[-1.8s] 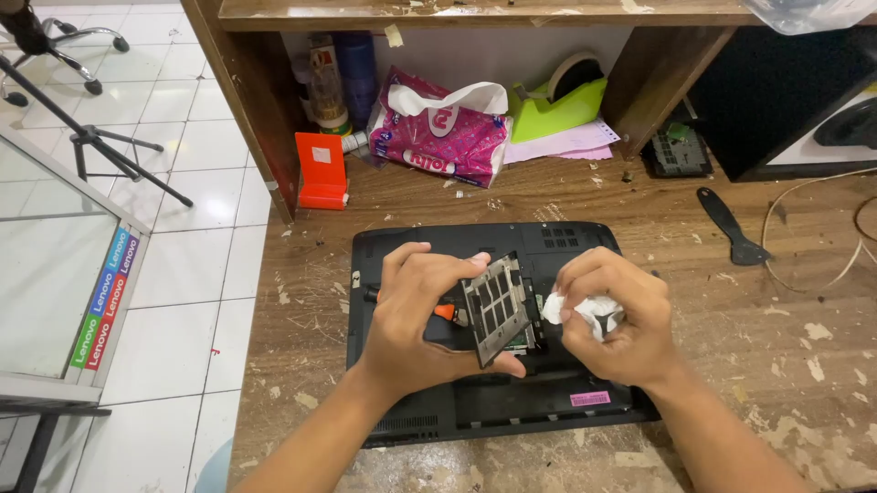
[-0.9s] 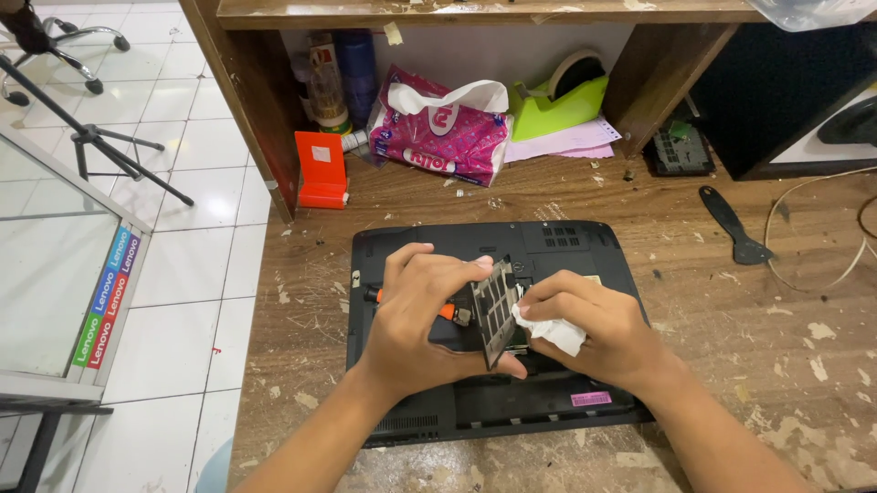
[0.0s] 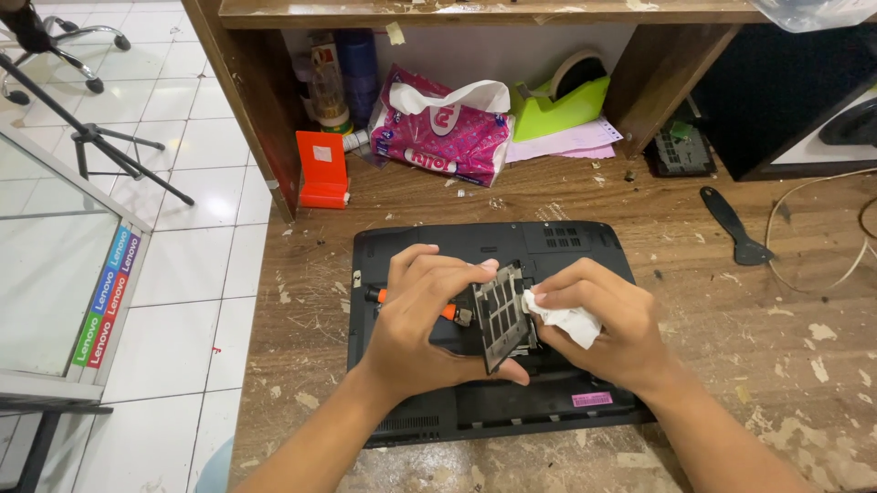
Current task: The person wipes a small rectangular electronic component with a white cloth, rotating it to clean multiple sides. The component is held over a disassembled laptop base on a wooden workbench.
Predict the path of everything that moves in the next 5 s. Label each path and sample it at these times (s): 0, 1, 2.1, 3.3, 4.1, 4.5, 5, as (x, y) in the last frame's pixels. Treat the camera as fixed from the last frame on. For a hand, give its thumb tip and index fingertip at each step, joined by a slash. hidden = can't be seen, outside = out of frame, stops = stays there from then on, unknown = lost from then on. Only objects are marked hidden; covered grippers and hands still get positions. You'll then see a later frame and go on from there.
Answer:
black vented laptop cover panel: (502, 315) (504, 327) (501, 319) (503, 323) (507, 323) (512, 331) (515, 342)
crumpled white cloth: (566, 320) (579, 303) (575, 308) (581, 297) (583, 306) (589, 298) (577, 306)
left hand: (529, 382)/(487, 277) (527, 399)/(495, 285) (526, 390)/(488, 278) (526, 394)/(487, 286) (525, 395)/(491, 281) (526, 403)/(503, 288) (528, 412)/(516, 296)
right hand: (532, 315)/(545, 306) (544, 301)/(555, 296) (543, 307)/(550, 302) (547, 290)/(557, 283) (559, 302)/(559, 297) (553, 290)/(567, 281) (536, 296)/(548, 286)

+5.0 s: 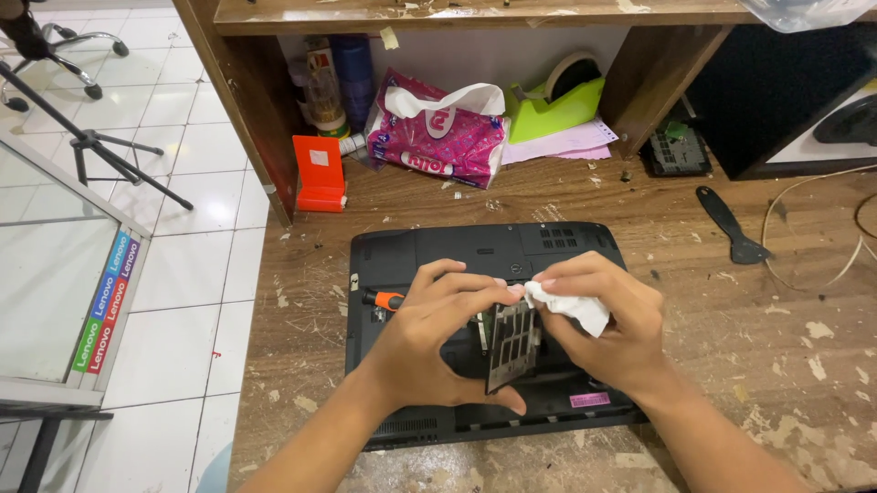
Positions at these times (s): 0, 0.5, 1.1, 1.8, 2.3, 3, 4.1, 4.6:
black vented laptop cover panel: (511, 344) (516, 346) (514, 347) (515, 347) (515, 349) (514, 348) (515, 345) (511, 323)
crumpled white cloth: (573, 307) (586, 300) (575, 311) (577, 308) (577, 310) (577, 308) (596, 303) (655, 262)
left hand: (525, 413)/(512, 298) (528, 415)/(518, 302) (526, 414)/(517, 303) (527, 412)/(519, 303) (528, 412)/(519, 306) (526, 416)/(516, 302) (525, 415)/(516, 302) (516, 388)/(499, 277)
right hand: (533, 297)/(543, 287) (549, 285)/(558, 278) (536, 304)/(543, 299) (541, 302)/(550, 297) (539, 302)/(548, 298) (541, 304)/(552, 300) (552, 300)/(573, 294) (638, 267)/(644, 252)

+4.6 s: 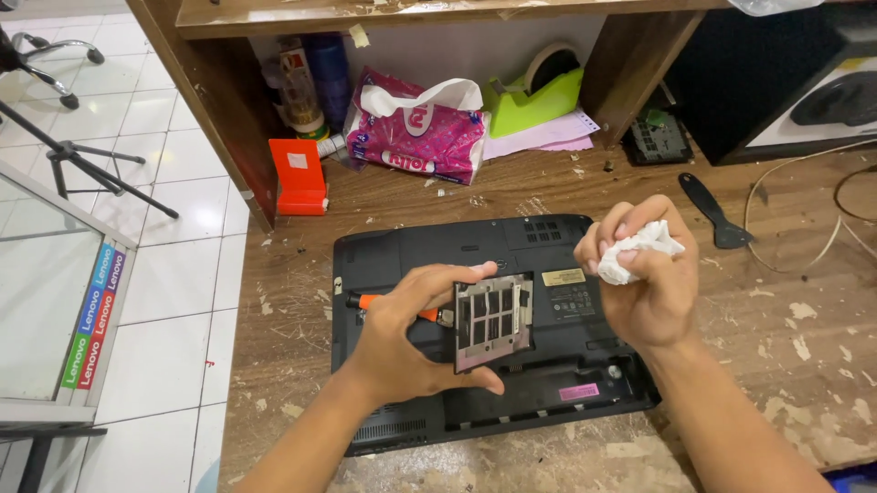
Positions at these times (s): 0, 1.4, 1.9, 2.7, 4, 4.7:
black vented laptop cover panel: (493, 320) (465, 292) (460, 296) (502, 341) stops
crumpled white cloth: (636, 252) (547, 369) (574, 293) (558, 309) (560, 316) (560, 316)
left hand: (501, 385)/(479, 274) (471, 339)/(455, 237) (476, 349)/(446, 248) (509, 412)/(513, 283) (513, 417)/(520, 283) (513, 418)/(519, 286)
right hand: (619, 258)/(624, 242) (514, 339)/(511, 326) (539, 297)/(538, 288) (517, 308)/(528, 295) (520, 315)/(532, 298) (521, 315)/(531, 299)

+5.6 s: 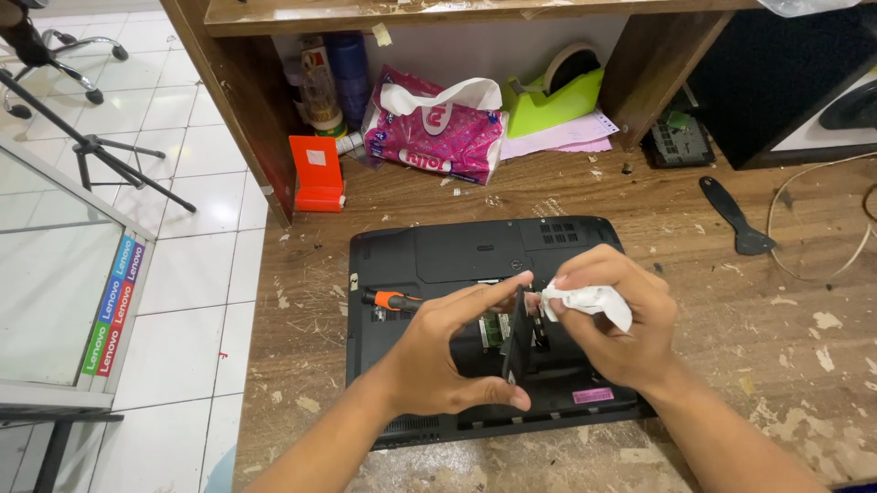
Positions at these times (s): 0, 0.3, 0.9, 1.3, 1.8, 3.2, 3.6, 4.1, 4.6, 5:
black vented laptop cover panel: (517, 337) (518, 341) (516, 342) (516, 341) (518, 341) (513, 334) (509, 327) (502, 319) (502, 322) (509, 325)
crumpled white cloth: (591, 303) (572, 311) (571, 311) (571, 312) (572, 313) (567, 311) (562, 308) (564, 306) (554, 318) (558, 317)
left hand: (528, 407)/(529, 274) (526, 412)/(531, 277) (527, 412)/(531, 278) (527, 412)/(531, 281) (527, 414)/(532, 283) (525, 406)/(523, 277) (519, 398)/(514, 267) (511, 389)/(497, 257) (518, 390)/(502, 261) (524, 394)/(514, 265)
right hand: (550, 297)/(560, 289) (532, 305)/(539, 298) (534, 305)/(536, 297) (533, 308)/(537, 297) (534, 307)/(539, 298) (534, 309)/(534, 298) (536, 305)/(532, 297) (545, 308)/(535, 300) (526, 318)/(522, 307) (523, 315)/(524, 301)

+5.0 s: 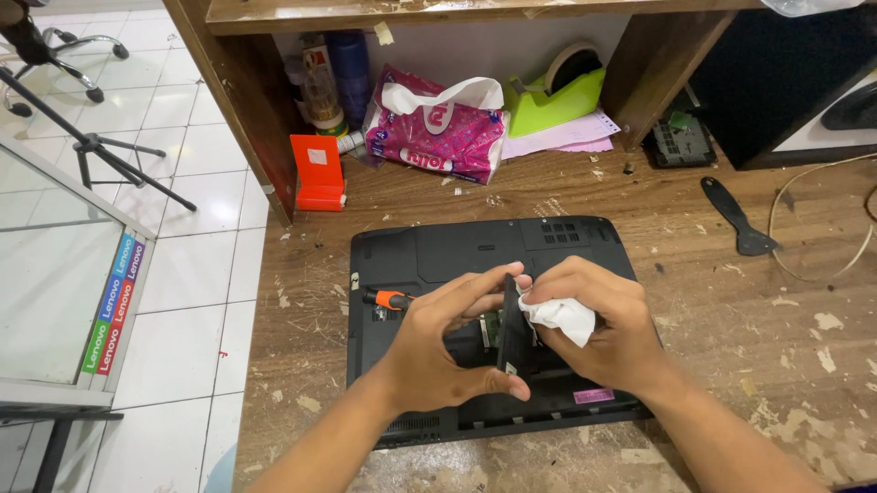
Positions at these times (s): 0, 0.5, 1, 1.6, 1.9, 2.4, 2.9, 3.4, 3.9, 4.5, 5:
black vented laptop cover panel: (513, 326) (522, 341) (522, 339) (516, 332) (511, 328) (504, 320) (498, 313) (513, 322) (515, 324) (513, 320) (503, 307)
crumpled white cloth: (560, 318) (570, 324) (570, 336) (562, 329) (562, 325) (563, 319) (568, 305) (566, 274) (565, 285) (597, 257) (573, 271)
left hand: (527, 394)/(517, 266) (534, 410)/(532, 283) (535, 406)/(531, 278) (531, 403)/(522, 273) (529, 399)/(514, 265) (520, 390)/(498, 256) (511, 382)/(485, 246) (531, 373)/(505, 268) (532, 379)/(506, 268) (528, 379)/(504, 266) (518, 370)/(489, 259)
right hand: (526, 315)/(527, 302) (535, 318)/(536, 307) (533, 330)/(536, 322) (529, 323)/(528, 313) (533, 320)/(529, 311) (534, 314)/(531, 305) (541, 299)/(539, 288) (547, 283)/(551, 269) (542, 290)/(545, 284) (575, 256)/(585, 246) (550, 274)/(556, 266)

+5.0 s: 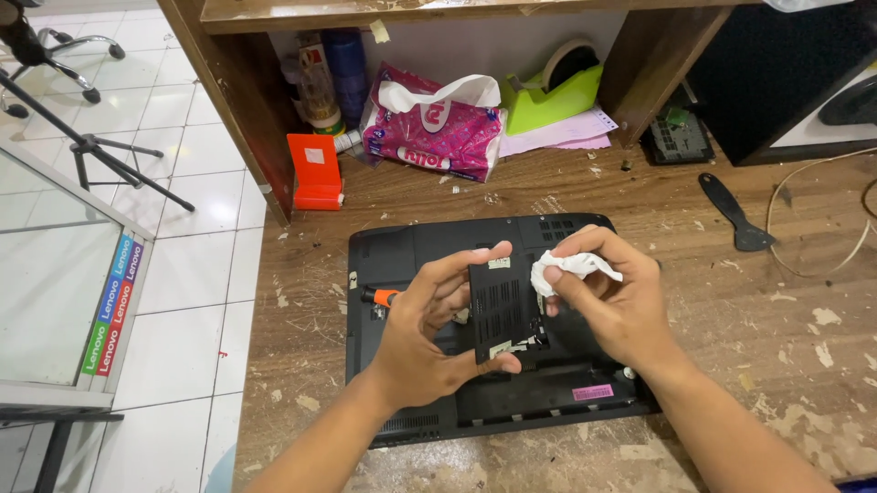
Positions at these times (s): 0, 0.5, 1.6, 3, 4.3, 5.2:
crumpled white cloth: (570, 268) (572, 275) (569, 288) (557, 293) (559, 291) (557, 303)
right hand: (547, 272)/(553, 264) (548, 281)/(550, 274) (541, 293)/(544, 288) (530, 299)/(528, 289) (535, 296)/(532, 289) (528, 309)/(526, 302)

